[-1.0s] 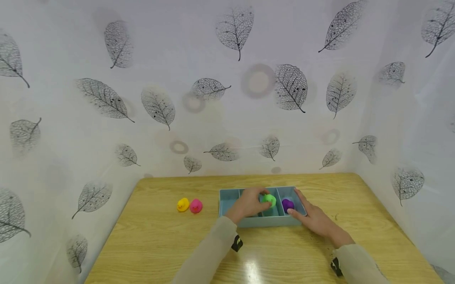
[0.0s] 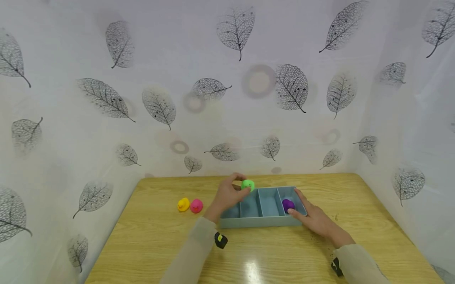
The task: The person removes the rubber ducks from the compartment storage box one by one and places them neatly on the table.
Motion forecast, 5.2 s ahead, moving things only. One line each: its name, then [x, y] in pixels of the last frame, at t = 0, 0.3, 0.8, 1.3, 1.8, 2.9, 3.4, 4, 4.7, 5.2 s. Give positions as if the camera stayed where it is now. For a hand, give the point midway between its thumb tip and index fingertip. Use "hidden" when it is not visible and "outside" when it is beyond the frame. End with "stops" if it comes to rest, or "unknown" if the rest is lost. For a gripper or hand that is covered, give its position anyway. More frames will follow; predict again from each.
green rubber duck: [248, 185] [239, 184] [225, 183] [213, 185] [204, 185] [182, 190] [173, 194] [166, 199] [169, 204] [171, 205]
left hand: [249, 185] [240, 183] [226, 183] [215, 183] [204, 181] [180, 186] [170, 191] [163, 194] [166, 200] [169, 201]

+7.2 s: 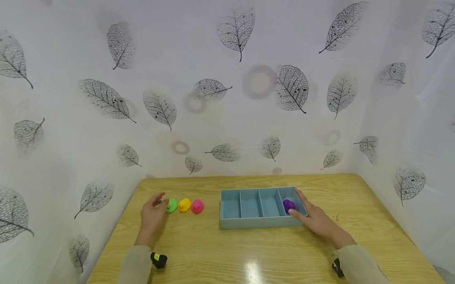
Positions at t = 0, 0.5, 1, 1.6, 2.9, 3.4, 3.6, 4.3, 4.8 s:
left hand: [164, 196] [176, 184] [214, 182] [251, 188] [278, 195] [284, 197] [286, 196] [290, 199] [291, 203]

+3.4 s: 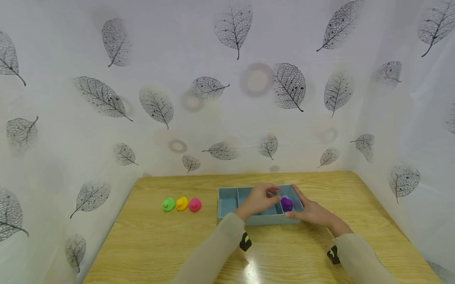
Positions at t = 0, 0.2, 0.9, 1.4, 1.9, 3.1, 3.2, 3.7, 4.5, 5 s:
purple rubber duck: [287, 204] [287, 204] [287, 204] [287, 205] [287, 204] [288, 204] [288, 203] [287, 198] [284, 192] [274, 186]
left hand: [281, 195] [283, 195] [288, 197] [289, 201] [289, 203] [290, 204] [290, 204] [289, 198] [285, 190] [276, 185]

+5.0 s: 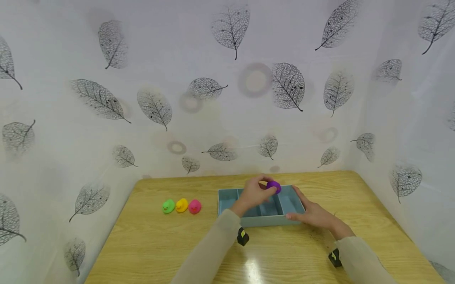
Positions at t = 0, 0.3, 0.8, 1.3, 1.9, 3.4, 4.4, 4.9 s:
purple rubber duck: [274, 187] [268, 185] [260, 183] [249, 184] [238, 186] [199, 186] [177, 189] [166, 191]
left hand: [276, 186] [271, 182] [261, 180] [250, 182] [239, 184] [197, 184] [175, 185] [164, 187]

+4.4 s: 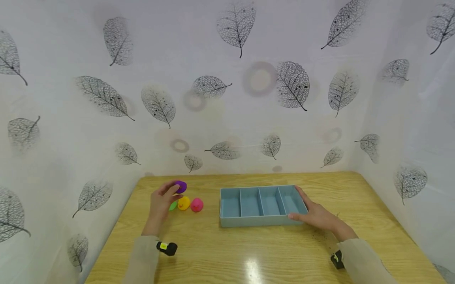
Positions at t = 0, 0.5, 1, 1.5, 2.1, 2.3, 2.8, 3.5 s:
purple rubber duck: [180, 187] [169, 189] [161, 193] [156, 197] [155, 202] stops
left hand: [177, 183] [166, 185] [159, 189] [154, 192] [153, 198] stops

